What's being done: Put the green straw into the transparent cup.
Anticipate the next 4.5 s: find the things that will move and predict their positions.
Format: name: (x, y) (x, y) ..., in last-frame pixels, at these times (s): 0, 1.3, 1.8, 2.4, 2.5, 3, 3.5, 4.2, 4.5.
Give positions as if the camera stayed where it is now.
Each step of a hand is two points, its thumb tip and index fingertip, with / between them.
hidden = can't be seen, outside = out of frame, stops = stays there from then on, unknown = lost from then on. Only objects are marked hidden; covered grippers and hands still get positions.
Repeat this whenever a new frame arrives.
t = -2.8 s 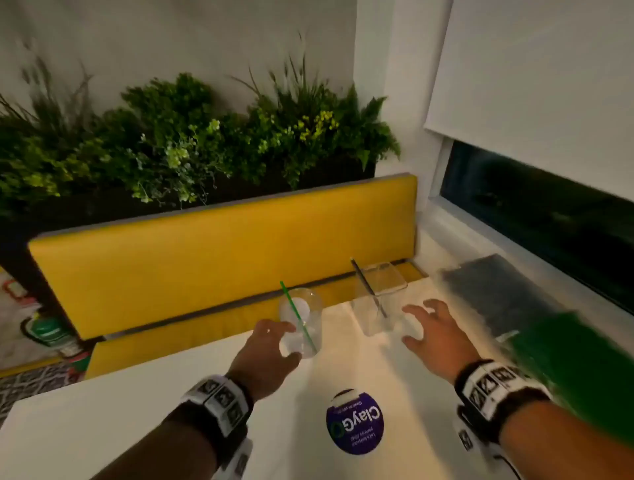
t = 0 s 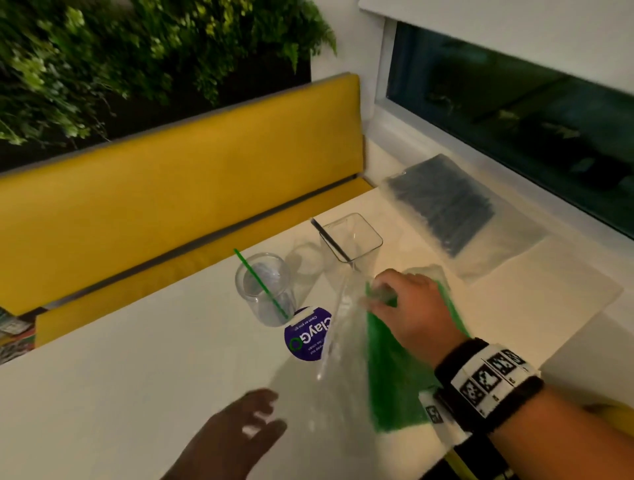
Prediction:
clear plastic bag of green straws: hidden (357, 357) (342, 364) (366, 380) (368, 384) (349, 384) (350, 388) (341, 376) (342, 379)

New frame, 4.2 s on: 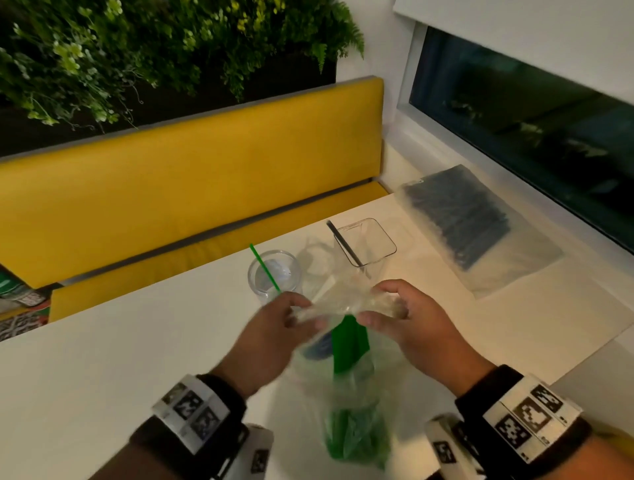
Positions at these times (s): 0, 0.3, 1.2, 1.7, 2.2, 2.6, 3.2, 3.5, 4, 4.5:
clear plastic bag of green straws: (349, 381) (348, 384) (347, 390) (345, 391) (342, 395) (331, 394) (327, 394) (332, 409) (333, 416) (309, 397)
bunch of green straws: hidden hidden hidden (350, 357) (361, 363) (208, 203) (265, 260) stops
bunch of green straws: hidden hidden hidden hidden hidden hidden hidden (343, 372) (350, 369) (180, 225)
left hand: (323, 316)/(312, 310) (317, 322)/(302, 292) (355, 359)/(350, 340) (338, 362)/(334, 363) (361, 376)/(364, 367) (226, 181)/(223, 176) (262, 261)/(236, 238) (347, 371)/(358, 358) (352, 381)/(350, 377) (186, 199)/(174, 189)
right hand: (363, 309)/(369, 301) (347, 333)/(369, 331) (345, 340)/(329, 319) (350, 346)/(351, 333) (394, 340)/(363, 339) (383, 340)/(354, 341) (355, 342)/(349, 338) (349, 353)/(331, 344) (376, 344)/(362, 347) (309, 311)/(297, 275)

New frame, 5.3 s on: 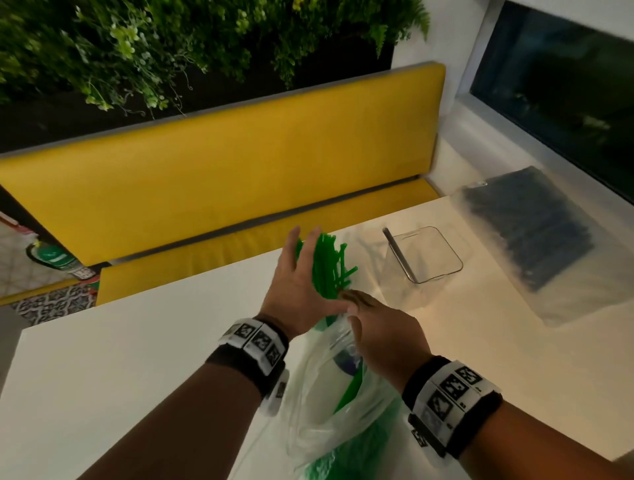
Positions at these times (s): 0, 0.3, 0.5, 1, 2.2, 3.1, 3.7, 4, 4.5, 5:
clear plastic bag of green straws: (342, 411) (340, 406) (340, 410) (337, 412) (370, 443) (348, 409) (346, 406) (345, 407) (367, 440) (365, 457)
bunch of green straws: hidden hidden hidden hidden (370, 381) (283, 230) (319, 267) hidden hidden hidden
left hand: (356, 312)/(319, 227) (356, 266)/(341, 219) (329, 233)/(325, 221) (346, 260)/(321, 213) (374, 411)/(377, 405) (284, 198)/(280, 198) (338, 239)/(308, 190) (356, 270)/(354, 246) (373, 384)/(384, 387) (381, 423)/(395, 427)
right hand: (350, 311)/(338, 292) (347, 322)/(333, 292) (350, 322)/(337, 288) (346, 321)/(339, 281) (392, 355)/(383, 366) (345, 297)/(337, 286) (342, 296)/(338, 293) (343, 297)/(341, 295) (344, 353)/(354, 287) (372, 390)/(346, 350)

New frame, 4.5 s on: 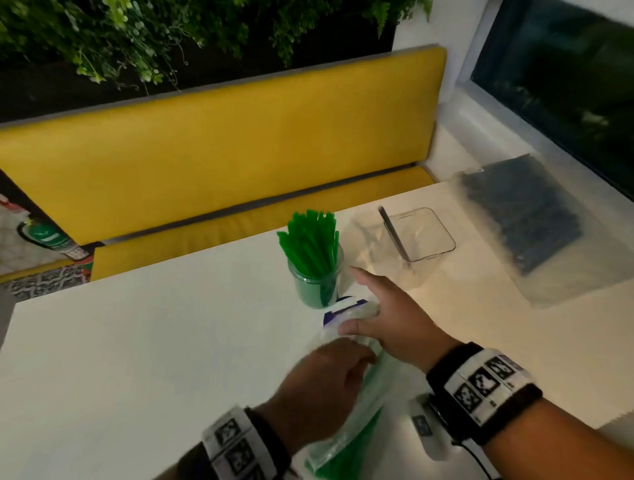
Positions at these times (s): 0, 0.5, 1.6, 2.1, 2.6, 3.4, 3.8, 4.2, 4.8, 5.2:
clear plastic bag of green straws: (357, 406) (354, 422) (354, 394) (337, 371) (331, 370) (331, 370) (348, 379) (332, 400) (342, 410) (338, 400)
bunch of green straws: hidden hidden (283, 232) (302, 230) hidden hidden hidden hidden hidden hidden
bunch of green straws: hidden hidden hidden hidden hidden hidden hidden hidden (362, 380) (351, 368)
left hand: (364, 354)/(375, 357) (371, 394)/(384, 398) (298, 205)/(298, 206) (316, 214)/(304, 222) (347, 236)/(339, 205) (344, 230)/(333, 218) (350, 323)/(360, 334) (345, 376)/(351, 359) (349, 394)/(354, 400) (352, 377)/(357, 377)
right hand: (337, 325)/(348, 263) (363, 361)/(339, 322) (346, 294)/(340, 264) (338, 269)/(335, 267) (336, 268)/(335, 270) (336, 269)/(334, 267) (335, 294)/(340, 268) (335, 326)/(333, 325) (373, 358)/(350, 346) (384, 339)/(375, 352)

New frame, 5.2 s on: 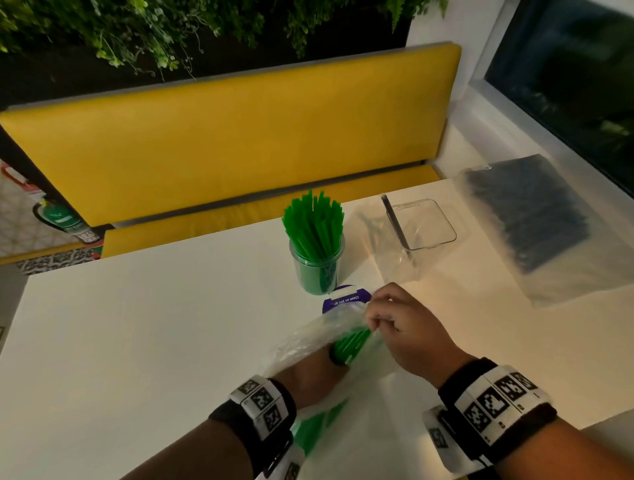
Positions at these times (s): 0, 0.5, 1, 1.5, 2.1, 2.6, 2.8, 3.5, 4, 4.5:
clear plastic bag of green straws: (332, 376) (336, 374) (328, 352) (328, 343) (330, 341) (327, 342) (327, 342) (336, 356) (339, 359) (351, 366)
bunch of green straws: (347, 349) (350, 338) (269, 177) (288, 179) (302, 218) hidden hidden hidden hidden hidden
bunch of green straws: hidden hidden hidden hidden hidden hidden hidden hidden (344, 403) (363, 395)
left hand: (347, 358)/(352, 360) (358, 355)/(345, 361) (281, 152)/(276, 148) (302, 152)/(299, 160) (325, 202)/(278, 149) (356, 231)/(346, 212) (336, 214)/(332, 195) (340, 314)/(347, 326) (330, 350)/(334, 350) (377, 327)/(380, 344)
right hand: (380, 322)/(371, 332) (378, 290)/(363, 298) (337, 255)/(332, 253) (337, 253)/(335, 259) (338, 253)/(335, 258) (340, 252)/(338, 256) (336, 256)/(334, 257) (355, 262)/(354, 238) (372, 356)/(356, 355) (375, 360)/(379, 343)

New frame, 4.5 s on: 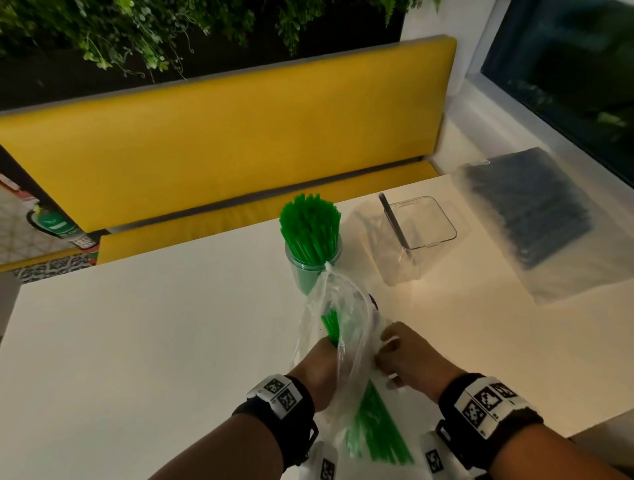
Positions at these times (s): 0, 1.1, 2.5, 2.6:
bunch of green straws: (365, 401) (275, 203) (312, 223) (307, 224)
left hand: (378, 330)/(381, 347) (293, 162)/(291, 194) (331, 217)/(314, 189) (330, 220)/(304, 175)
right hand: (376, 364)/(380, 346) (357, 268)/(351, 255) (327, 254)/(330, 260) (327, 254)/(330, 260)

